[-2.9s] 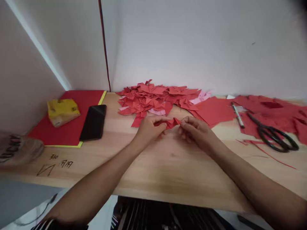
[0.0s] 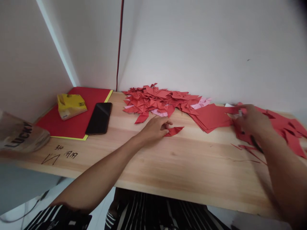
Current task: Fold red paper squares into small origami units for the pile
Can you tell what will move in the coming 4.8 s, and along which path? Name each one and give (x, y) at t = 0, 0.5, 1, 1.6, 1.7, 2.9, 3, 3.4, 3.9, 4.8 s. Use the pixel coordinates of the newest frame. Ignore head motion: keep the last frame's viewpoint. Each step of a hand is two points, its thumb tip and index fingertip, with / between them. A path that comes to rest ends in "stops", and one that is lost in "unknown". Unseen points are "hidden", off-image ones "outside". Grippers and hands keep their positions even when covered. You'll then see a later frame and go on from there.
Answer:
white marker pen with black end: (240, 114) (198, 120) (202, 127) (202, 132) (201, 132) (199, 133) (199, 133) (198, 134) (198, 133) (201, 133)
left hand: (167, 131)/(173, 126) (165, 131)/(173, 126) (167, 128)/(171, 126) (167, 130)/(173, 125) (167, 130)/(173, 125) (172, 131)/(173, 125) (172, 130)/(173, 125) (172, 130)/(173, 125) (175, 131)/(173, 125) (171, 130)/(174, 126)
right hand: (239, 113)/(238, 109) (192, 114)/(193, 113) (193, 120)/(177, 126) (179, 129)/(180, 132) (178, 130)/(180, 132) (176, 131)/(178, 133) (176, 131)/(178, 134) (176, 131)/(179, 134) (176, 131)/(178, 134) (178, 130)/(181, 133)

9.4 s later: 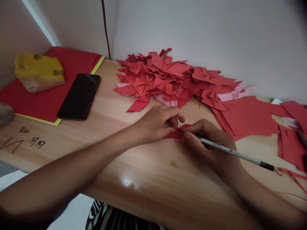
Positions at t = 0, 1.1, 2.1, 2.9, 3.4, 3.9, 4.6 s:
small folded red origami unit: (177, 133) (178, 133) (179, 133) (186, 129) (182, 121) (195, 54) (216, 64)
white marker pen with black end: (226, 149) (232, 149) (242, 153) (220, 146) (219, 140) (215, 138) (209, 137)
left hand: (179, 131)/(183, 124) (178, 130)/(182, 124) (177, 130)/(182, 124) (176, 130)/(186, 118) (166, 119)/(174, 111) (175, 51)/(174, 42) (202, 53)/(212, 55)
right hand: (185, 133)/(186, 136) (188, 132)/(191, 136) (195, 130)/(197, 132) (199, 123)/(199, 121) (206, 118)/(202, 119) (206, 120)/(200, 121) (203, 120)/(196, 121)

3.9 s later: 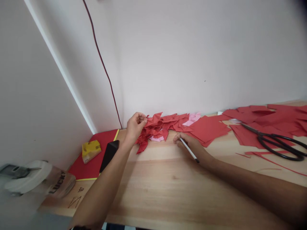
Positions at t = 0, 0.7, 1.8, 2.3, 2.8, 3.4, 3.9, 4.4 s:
small folded red origami unit: (154, 119) (165, 118) hidden hidden hidden hidden hidden hidden
white marker pen with black end: (189, 149) (187, 151) (208, 143) (212, 139) (215, 143) (222, 162) (235, 140) hidden
red paper sheet: (209, 128) (209, 128) (209, 128) (204, 127) (205, 130) (194, 151) (205, 150) (180, 132)
left hand: (147, 122)/(146, 119) (158, 117)/(162, 116) (168, 144)/(173, 144) (169, 145)/(175, 146) (169, 145)/(175, 146) (177, 149)/(183, 137) (178, 148)/(184, 149) (168, 139)/(161, 141)
right hand: (177, 141)/(176, 143) (177, 142)/(175, 144) (198, 132)/(199, 128) (202, 134)/(203, 130) (204, 138)/(205, 133) (207, 156)/(208, 158) (234, 131)/(226, 132) (197, 125)/(202, 135)

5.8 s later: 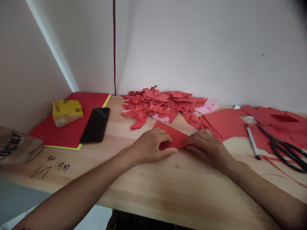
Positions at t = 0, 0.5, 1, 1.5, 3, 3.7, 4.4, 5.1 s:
left hand: (176, 152)/(171, 148) (172, 147)/(167, 151) (166, 148)/(170, 146) (166, 150)/(167, 153) (165, 151)/(169, 152) (168, 152)/(169, 152) (167, 152)/(165, 155) (168, 153)/(169, 150)
right hand: (189, 146)/(186, 147) (189, 141)/(189, 143) (186, 140)/(191, 143) (185, 140)/(192, 143) (194, 135)/(193, 138) (196, 140)/(200, 143) (177, 163)/(171, 148) (195, 162)/(192, 147)

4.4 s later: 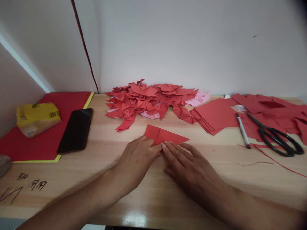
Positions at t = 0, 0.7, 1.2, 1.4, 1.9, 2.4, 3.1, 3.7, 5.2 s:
red paper sheet: (163, 137) (163, 138) (157, 140) (157, 140) (158, 142) (159, 143) (156, 141) (155, 141) (158, 140)
left hand: (158, 153)/(156, 156) (158, 154)/(160, 149) (189, 187)/(180, 149) (180, 190)/(171, 152) (164, 195)/(154, 157) (164, 191)/(156, 157) (161, 186)/(155, 156) (159, 182)/(156, 157) (156, 181)/(155, 159)
right hand: (169, 164)/(162, 148) (187, 160)/(183, 145) (187, 161)/(183, 145) (186, 160)/(183, 144) (186, 162)/(184, 144) (167, 184)/(162, 158) (162, 155)/(174, 159) (164, 153)/(179, 161) (167, 171)/(163, 144)

